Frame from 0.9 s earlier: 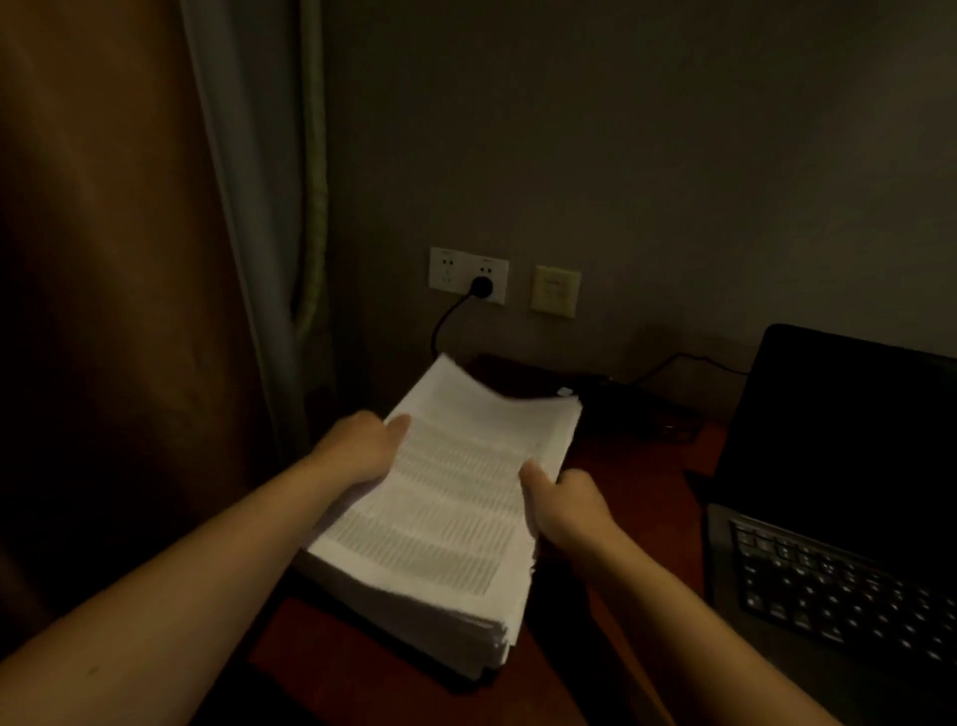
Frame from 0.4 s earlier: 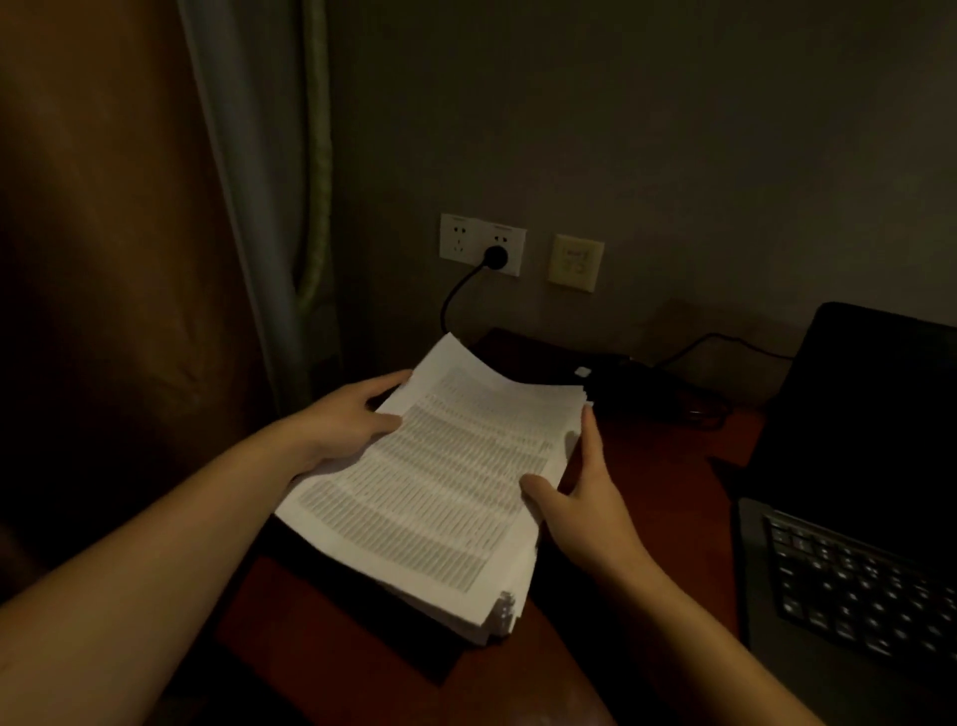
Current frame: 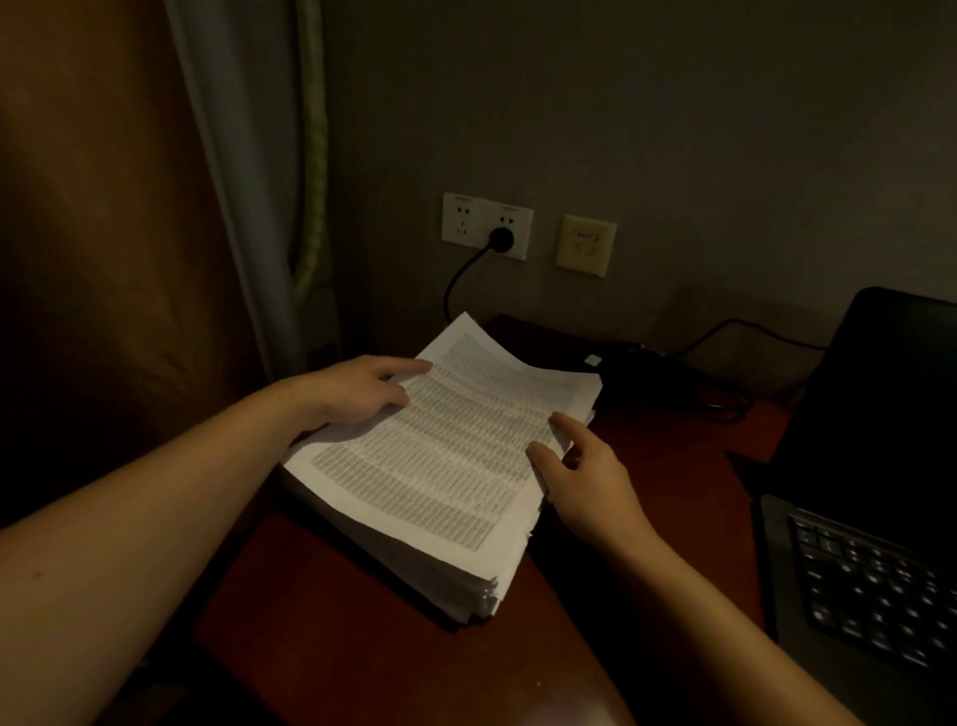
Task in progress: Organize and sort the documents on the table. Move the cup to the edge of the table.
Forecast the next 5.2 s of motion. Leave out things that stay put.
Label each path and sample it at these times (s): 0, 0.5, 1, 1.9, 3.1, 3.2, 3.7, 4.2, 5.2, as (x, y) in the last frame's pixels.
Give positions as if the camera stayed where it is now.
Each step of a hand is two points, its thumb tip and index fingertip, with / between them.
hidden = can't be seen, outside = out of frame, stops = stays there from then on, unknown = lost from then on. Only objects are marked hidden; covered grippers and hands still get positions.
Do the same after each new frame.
stack of printed papers: (449, 457) (446, 448) (475, 425) stops
white ceramic cup: hidden hidden hidden hidden (943, 376) (929, 382) (916, 392) (868, 394) outside
left hand: (408, 396)/(431, 362) (407, 396)/(423, 362) (473, 407)/(460, 355) outside (934, 372)/(889, 376) (930, 387)/(885, 381) (932, 409)/(896, 393) (881, 410)/(857, 382) outside
right hand: (531, 437)/(557, 401) (516, 434)/(533, 417) (542, 448)/(595, 410) outside outside outside outside/(903, 367) (916, 403)/(875, 366) outside

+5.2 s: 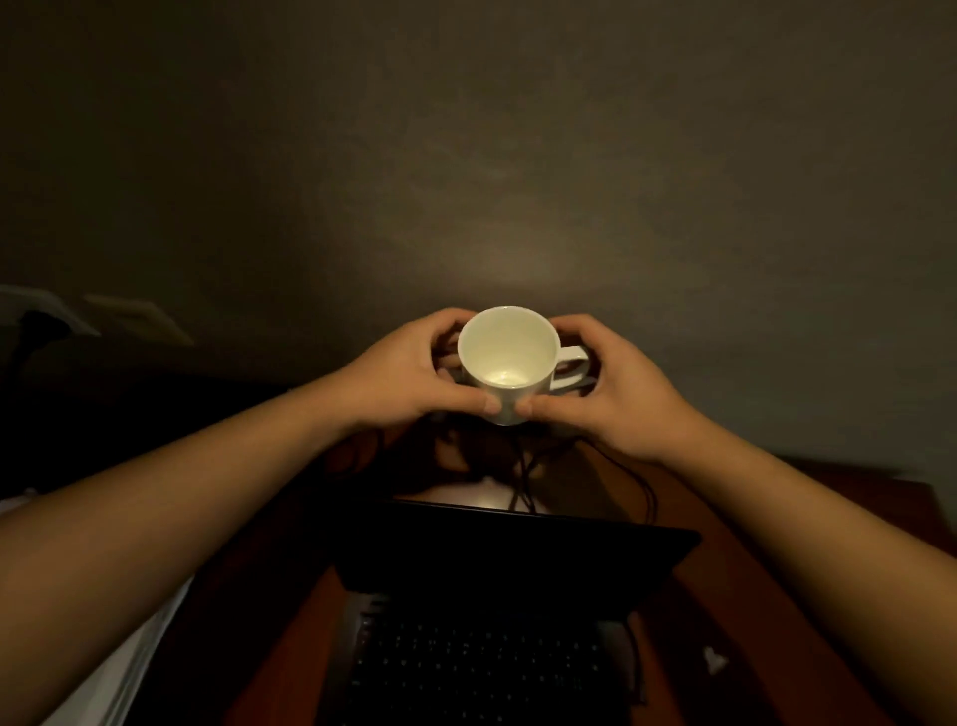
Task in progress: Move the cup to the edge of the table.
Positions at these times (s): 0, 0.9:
white ceramic cup: (510, 361) outside
left hand: (492, 409)/(494, 328) outside/(939, 451)
right hand: (519, 407)/(535, 332) outside

